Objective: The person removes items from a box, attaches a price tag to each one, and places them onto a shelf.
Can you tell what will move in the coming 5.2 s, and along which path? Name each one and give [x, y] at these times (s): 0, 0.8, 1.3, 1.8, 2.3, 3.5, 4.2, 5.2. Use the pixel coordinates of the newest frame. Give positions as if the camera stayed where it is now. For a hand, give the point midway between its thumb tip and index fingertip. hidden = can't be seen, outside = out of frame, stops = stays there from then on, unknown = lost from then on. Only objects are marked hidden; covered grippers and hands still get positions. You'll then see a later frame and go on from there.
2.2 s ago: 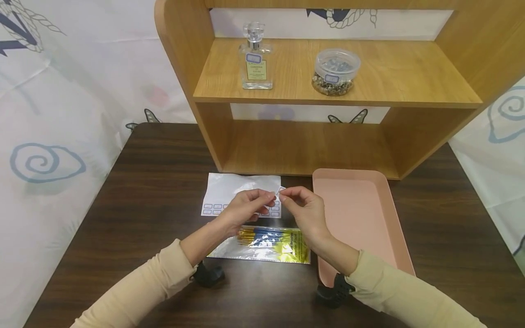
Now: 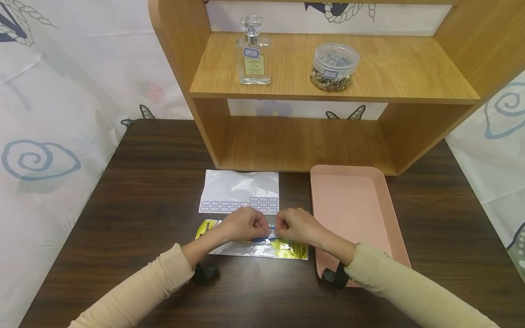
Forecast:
left hand: [260, 234] [261, 235] [261, 236] [261, 236] [261, 236] [261, 236] [261, 236] [223, 182]

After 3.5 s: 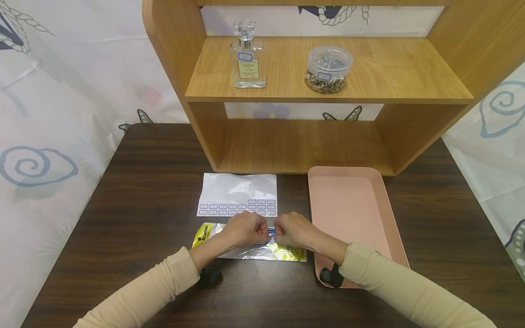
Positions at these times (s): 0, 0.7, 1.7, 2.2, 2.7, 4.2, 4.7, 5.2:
small blue-bordered price tag: [272, 233] [271, 234] [272, 239] [272, 239] [272, 239] [276, 224] [290, 193] [298, 171]
pack of artist paintbrushes: [249, 243] [249, 243] [249, 243] [249, 243] [249, 243] [252, 227] [265, 194] [275, 169]
left hand: [259, 238] [259, 238] [220, 185] [187, 139] [197, 132] stops
right hand: [273, 238] [274, 238] [271, 233] [271, 234] [271, 235] [272, 220] [286, 192] [295, 170]

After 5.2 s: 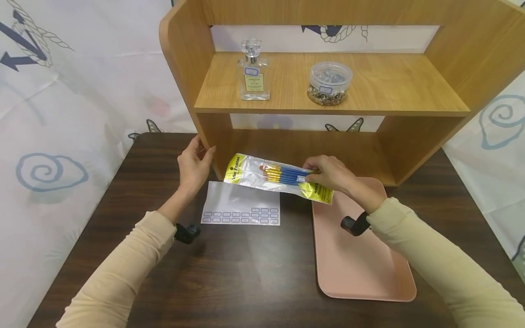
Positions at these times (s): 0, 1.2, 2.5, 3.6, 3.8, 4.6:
small blue-bordered price tag: [301, 179] [299, 155] [298, 166] stops
pack of artist paintbrushes: [278, 177] [278, 158] [275, 167] stops
right hand: [298, 178] [294, 152] [295, 162] [295, 161] [295, 160] [312, 163]

